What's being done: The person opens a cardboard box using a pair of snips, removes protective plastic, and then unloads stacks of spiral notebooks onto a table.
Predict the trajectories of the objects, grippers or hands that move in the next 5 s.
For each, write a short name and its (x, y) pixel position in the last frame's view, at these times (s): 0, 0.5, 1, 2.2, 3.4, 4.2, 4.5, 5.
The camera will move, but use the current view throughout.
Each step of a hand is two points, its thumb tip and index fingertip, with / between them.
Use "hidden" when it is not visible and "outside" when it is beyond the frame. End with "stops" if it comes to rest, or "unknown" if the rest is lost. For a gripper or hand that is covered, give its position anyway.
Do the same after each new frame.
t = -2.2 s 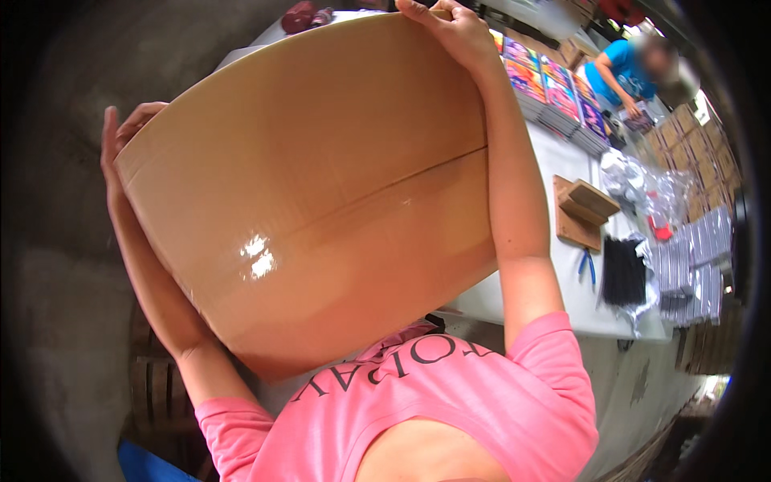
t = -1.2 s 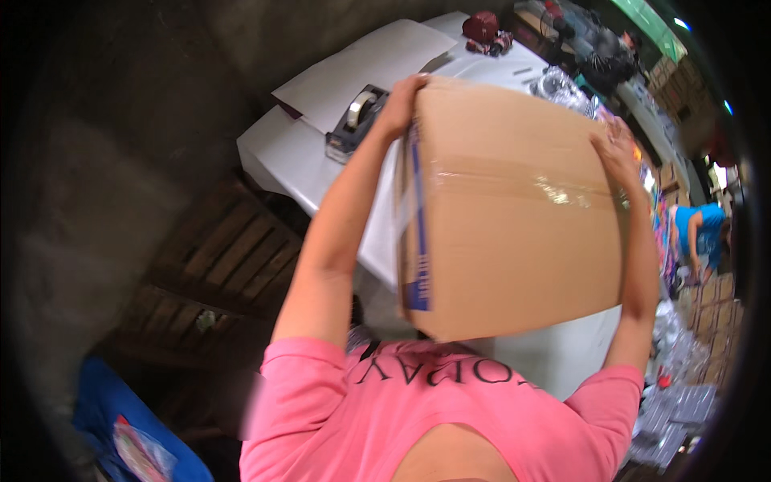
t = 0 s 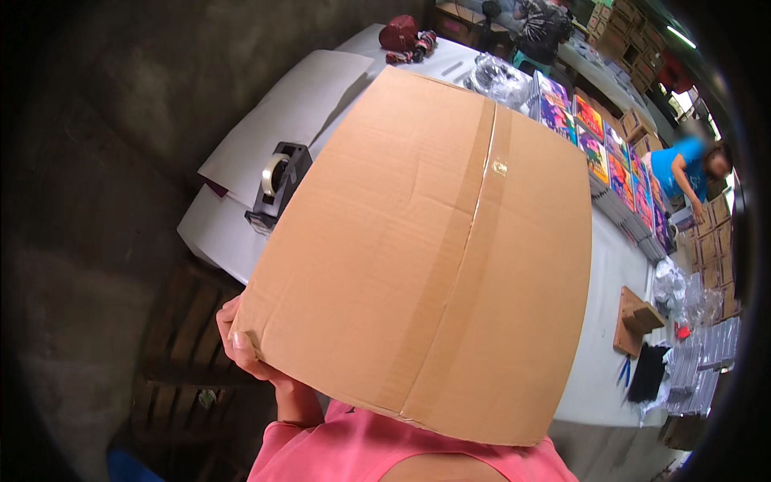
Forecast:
cardboard box: (434, 253) (405, 182) (431, 180) (401, 174) (511, 180) (435, 183) (434, 200) (423, 198)
black tape dispenser: (278, 187) (278, 187) (289, 187) (269, 126) hidden (262, 120) stops
blue-handled snips: (625, 370) (625, 370) (625, 370) (625, 370) (621, 369) (542, 65) (492, 30) (469, 44)
left hand: (234, 336)/(254, 300) (247, 185)/(255, 173) (302, 229)/(265, 205) (264, 137)/(244, 129) (415, 229)/(404, 190) (460, 76)/(449, 52) (470, 78)/(449, 59) (468, 81)/(440, 71)
right hand: (528, 369)/(521, 369) (549, 284)/(537, 273) (553, 338)/(552, 303) (492, 325)/(514, 302) (618, 374)/(617, 374) (556, 71)/(553, 69) (498, 42)/(488, 44) (472, 48)/(469, 53)

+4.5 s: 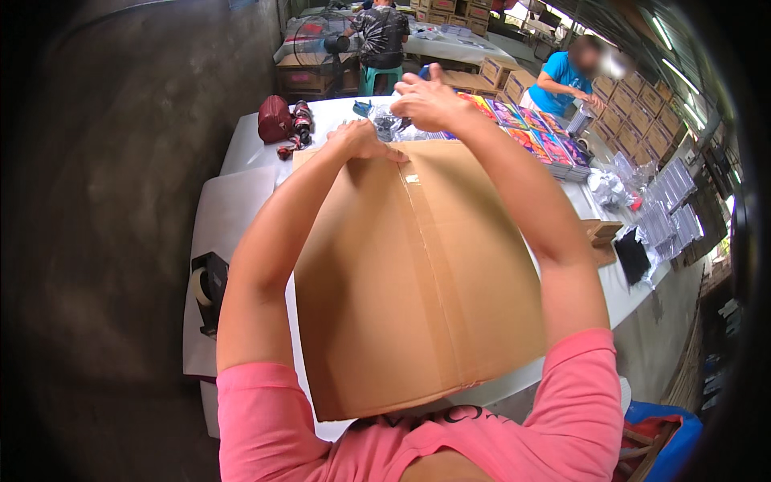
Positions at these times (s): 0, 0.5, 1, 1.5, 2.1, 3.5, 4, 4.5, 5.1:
cardboard box: (416, 277) (410, 284) (405, 287) (405, 288) (413, 285) (409, 302) (429, 332) (441, 323) (455, 350)
blue-handled snips: (412, 106) (387, 124) (383, 129) (405, 146) (435, 172) (520, 426) (478, 421) (470, 410) (467, 409)
left hand: (401, 160)/(362, 143) (403, 165)/(364, 162) (401, 167)/(362, 149) (400, 164)/(365, 153) (381, 117)/(367, 127) (239, 366)/(242, 333) (469, 285)/(403, 244) (379, 263)/(426, 256) (310, 305)/(392, 361)
right hand: (417, 114)/(406, 119) (388, 126)/(385, 131) (378, 124)/(376, 128) (384, 122)/(379, 125) (411, 163)/(405, 163) (521, 400)/(519, 396) (476, 381)/(466, 388) (469, 378)/(458, 385) (471, 374)/(462, 383)

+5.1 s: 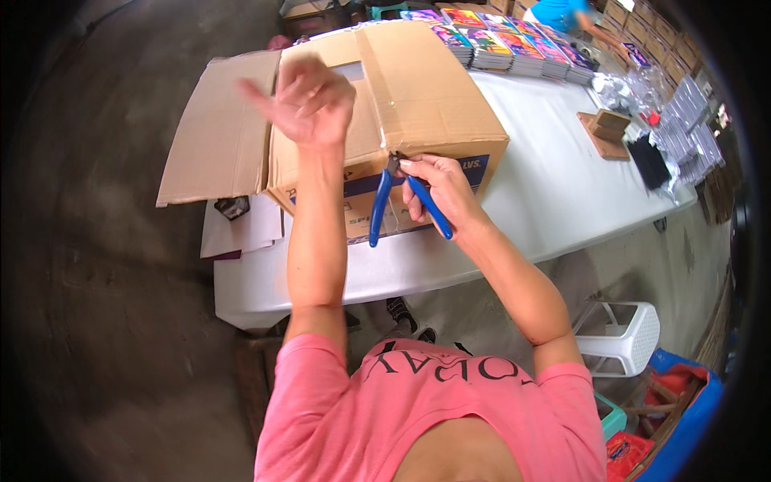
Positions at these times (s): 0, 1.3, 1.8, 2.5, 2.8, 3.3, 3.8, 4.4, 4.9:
cardboard box: (383, 133) (358, 116) (384, 117) (379, 149) (377, 162) (386, 133) (385, 140) (378, 144) (376, 150)
blue-handled snips: (401, 189) hidden (594, 119) (521, 212) stops
clear plastic sheets: (349, 72) (349, 72) (349, 72) (349, 72) (349, 72) (366, 110) (336, 111) (342, 62) (311, 35)
left hand: (250, 76)/(284, 83) (429, 24)/(421, 15) (571, 161)/(567, 118) (360, 41)/(324, 35) (383, 306)/(383, 283) (376, 240)/(395, 214) (377, 247)/(394, 225) (382, 254)/(391, 232) (383, 269)/(370, 211)
right hand: (408, 162)/(403, 177) outside (598, 118)/(597, 119) (593, 162)/(601, 157) (621, 93)/(616, 73) (409, 139)/(392, 108) (315, 165)/(311, 148) outside/(371, 22) unknown

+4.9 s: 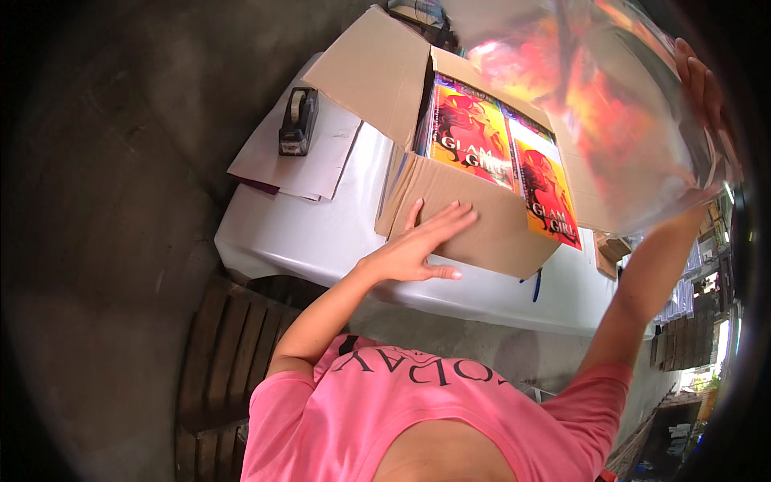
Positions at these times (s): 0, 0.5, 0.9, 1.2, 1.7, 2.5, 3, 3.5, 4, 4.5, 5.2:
black tape dispenser: (298, 122) (298, 122) (298, 122) (298, 122) (298, 122) (292, 110) (302, 121) (320, 140) (320, 140) hidden hidden
clear plastic sheets: (596, 114) (612, 223) (244, 251) (275, 272) (321, 197) (307, 172) stops
left hand: (457, 271)/(473, 220) (145, 294)/(330, 70) (209, 290)/(175, 237) (242, 289)/(215, 224) (277, 158)/(272, 119) (292, 122)/(262, 113) (254, 105)/(218, 97) (476, 321)/(498, 314) (521, 386)/(522, 370) (464, 114)/(431, 95) (437, 90)/(451, 122)
right hand: (686, 77)/(681, 113) (648, 322)/(645, 299) (278, 391)/(270, 380) (343, 225)/(351, 207) (373, 190)/(402, 165) (349, 187)/(363, 182) (416, 310)/(417, 298) (539, 254)/(567, 222) (512, 206)/(514, 182) (505, 163)/(506, 138) (507, 175)/(510, 151)

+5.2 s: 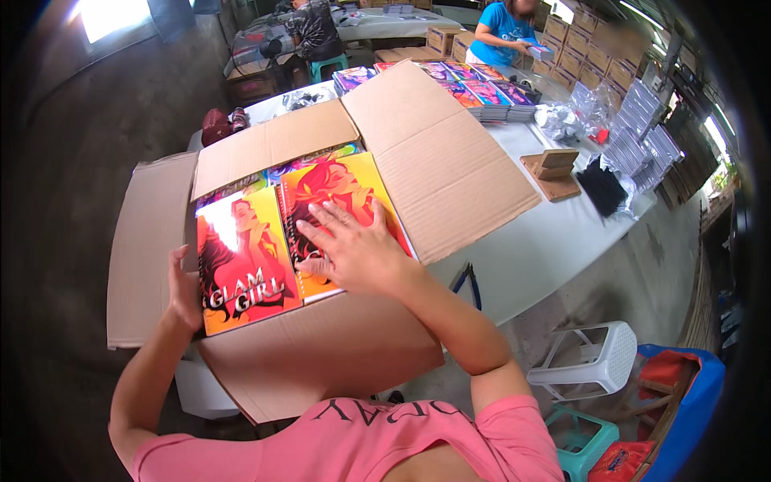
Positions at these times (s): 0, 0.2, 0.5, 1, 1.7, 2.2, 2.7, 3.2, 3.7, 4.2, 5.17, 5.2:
stack of Glam Girl spiral notebooks: (247, 259) (246, 265) (234, 259) (213, 272) (197, 281) (161, 224) (644, 198) (568, 221) (519, 199) (521, 218) stops
stack of Glam Girl spiral notebooks: (347, 223) (347, 223) (347, 223) (347, 223) (347, 223) (347, 223) (347, 223) (347, 223) (347, 223) (345, 229) (331, 243) (329, 242)
left hand: (188, 241)/(233, 243) (200, 245)/(235, 250) (217, 244)/(246, 247) (237, 236)/(246, 234) (224, 244)/(236, 240) (101, 215)/(119, 196) (602, 155)/(577, 157) (579, 218)/(555, 217) (237, 208)/(230, 210) (306, 202)/(289, 217) (316, 189)/(322, 192) (313, 189)/(319, 190)
right hand: (304, 266)/(309, 219) (307, 271)/(306, 223) (321, 267)/(317, 223) (328, 255)/(325, 216) (327, 253)/(325, 215) (331, 197)/(321, 152) (635, 160)/(602, 150) (539, 223)/(532, 214) (515, 194)/(506, 194) (526, 161)/(542, 146) (523, 204)/(502, 143) (524, 205)/(501, 145)

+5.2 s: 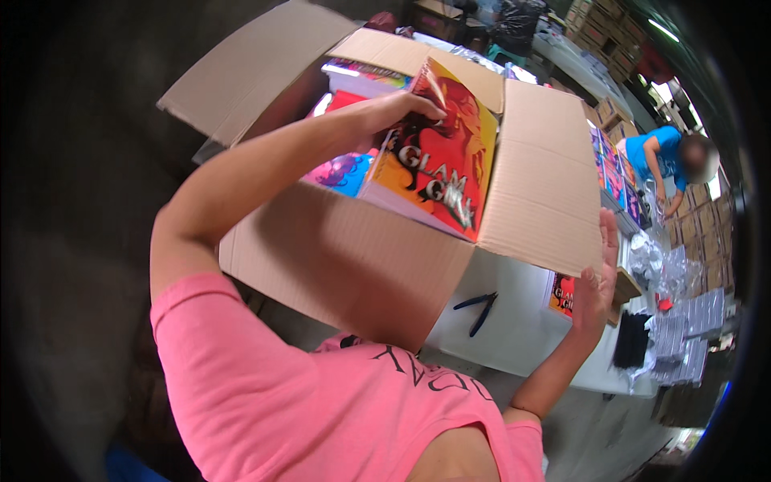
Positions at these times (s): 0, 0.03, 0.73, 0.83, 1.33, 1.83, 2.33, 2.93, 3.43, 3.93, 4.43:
cardboard box: (392, 193) (392, 193) (392, 193) (392, 193) (392, 193) (392, 176) (396, 174) (384, 192) (373, 194) stops
stack of Glam Girl spiral notebooks: (436, 151) (438, 147) (686, 292) (674, 302) (589, 278) (581, 291) (581, 291) (581, 291) (581, 291) (581, 291) hidden
red paper sheet: (345, 104) (345, 104) (345, 104) (345, 104) (345, 104) (345, 104) (345, 104) (345, 104) (383, 135) (373, 136) (365, 134)
left hand: (443, 115)/(443, 124) (442, 113)/(443, 121) (692, 238)/(677, 230) (664, 263)/(650, 254) (675, 126)/(681, 113) (411, 80)/(402, 90) (423, 62)/(419, 77) (380, 159)/(413, 143) (394, 183)/(415, 146) (372, 200)/(406, 166) (428, 160)/(420, 144)
right hand: (591, 269)/(606, 213) (591, 270)/(605, 214) (699, 266)/(683, 237) (665, 276)/(652, 257) (585, 271)/(580, 264) (598, 267)/(606, 261) (645, 246)/(652, 218) (466, 115)/(423, 55) (464, 130)/(420, 74) (443, 124)/(414, 62) (445, 98)/(412, 55)

